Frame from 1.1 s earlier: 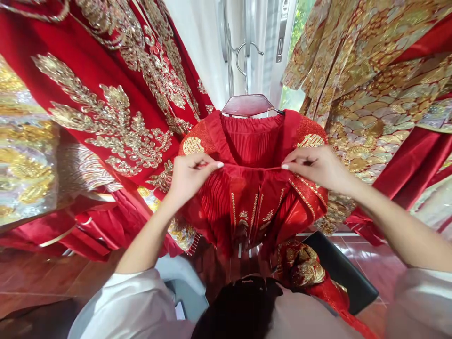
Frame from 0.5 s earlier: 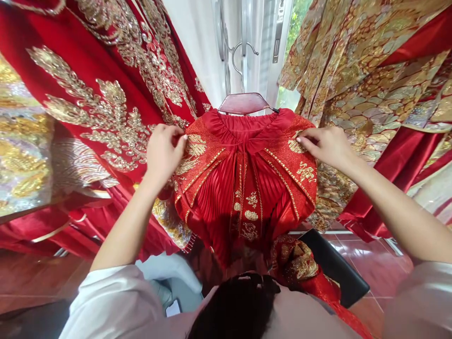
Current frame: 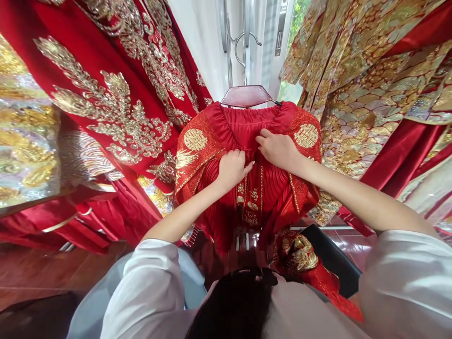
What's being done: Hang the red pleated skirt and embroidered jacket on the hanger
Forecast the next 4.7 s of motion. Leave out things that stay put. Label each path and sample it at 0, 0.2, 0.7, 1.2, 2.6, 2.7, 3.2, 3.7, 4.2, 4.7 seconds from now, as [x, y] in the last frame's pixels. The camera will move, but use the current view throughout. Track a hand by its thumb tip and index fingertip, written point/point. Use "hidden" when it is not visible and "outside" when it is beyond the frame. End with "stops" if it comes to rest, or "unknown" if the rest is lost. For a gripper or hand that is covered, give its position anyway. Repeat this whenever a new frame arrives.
red pleated skirt: [248, 177] [249, 177] [249, 177] [250, 176] [249, 174] [249, 174] [249, 172] [248, 172] [247, 170] [249, 165]
left hand: [252, 163]/[242, 159] [249, 160]/[243, 160] [250, 161]/[251, 164] [250, 163]/[248, 166] [244, 126]/[243, 132] [246, 129]/[245, 135] [234, 135]/[234, 138] [231, 127]/[230, 132] [224, 122]/[223, 107] [205, 107]/[206, 121]
right hand: [262, 145]/[260, 144] [262, 143]/[260, 145] [266, 147]/[262, 148] [264, 151]/[261, 156] unknown

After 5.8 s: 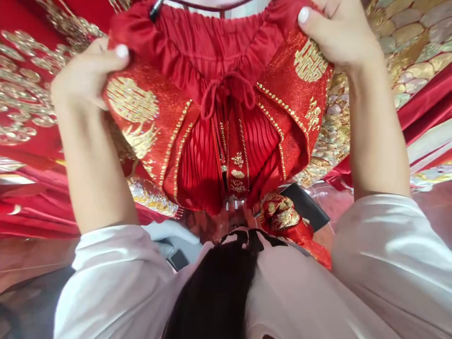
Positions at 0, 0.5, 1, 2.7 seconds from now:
red jacket with gold phoenix embroidery: [288, 222] [288, 222] [274, 216] [85, 284]
right hand: [296, 12]/[321, 32] [265, 206]/[256, 201] [256, 191]/[255, 194] [142, 233]/[166, 214]

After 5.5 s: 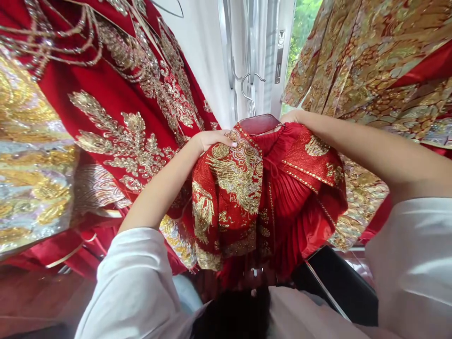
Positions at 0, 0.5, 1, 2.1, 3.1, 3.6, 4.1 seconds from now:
red jacket with gold phoenix embroidery: [227, 193] [221, 193] [222, 190] [222, 190] [228, 183] [250, 170] [251, 189]
left hand: [238, 150]/[247, 142] [236, 145]/[238, 145] [237, 126]/[233, 131] [277, 123]/[275, 126] [303, 119]/[312, 107] [308, 152]/[318, 150] unknown

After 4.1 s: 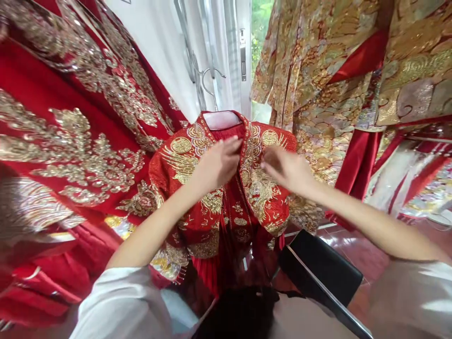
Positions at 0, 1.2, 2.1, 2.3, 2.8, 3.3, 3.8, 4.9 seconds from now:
red jacket with gold phoenix embroidery: [225, 184] [230, 177] [232, 172] [232, 175] [231, 169] [233, 169] [232, 169] [233, 174]
right hand: [258, 167]/[256, 152] [261, 127]/[262, 136] [270, 204]/[275, 190] [288, 209]/[287, 199] [246, 214]/[240, 213] [253, 241]/[250, 239] [257, 248]/[258, 242] [245, 248]/[249, 242]

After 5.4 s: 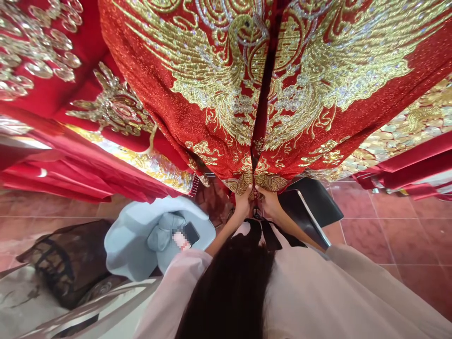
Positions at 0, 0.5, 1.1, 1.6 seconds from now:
left hand: [253, 185]/[247, 179] [254, 187]/[249, 183] [256, 192]/[249, 188] [253, 191]/[249, 193]
right hand: [255, 187]/[260, 181] [256, 187]/[256, 193] [251, 194]/[254, 200] [252, 190]/[254, 196]

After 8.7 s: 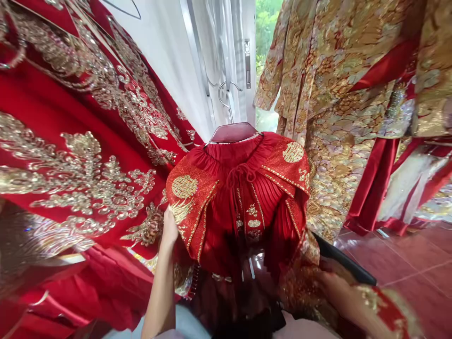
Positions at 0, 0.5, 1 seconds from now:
left hand: [177, 202]/[184, 201] [237, 199]/[230, 193] [228, 205]/[227, 201]

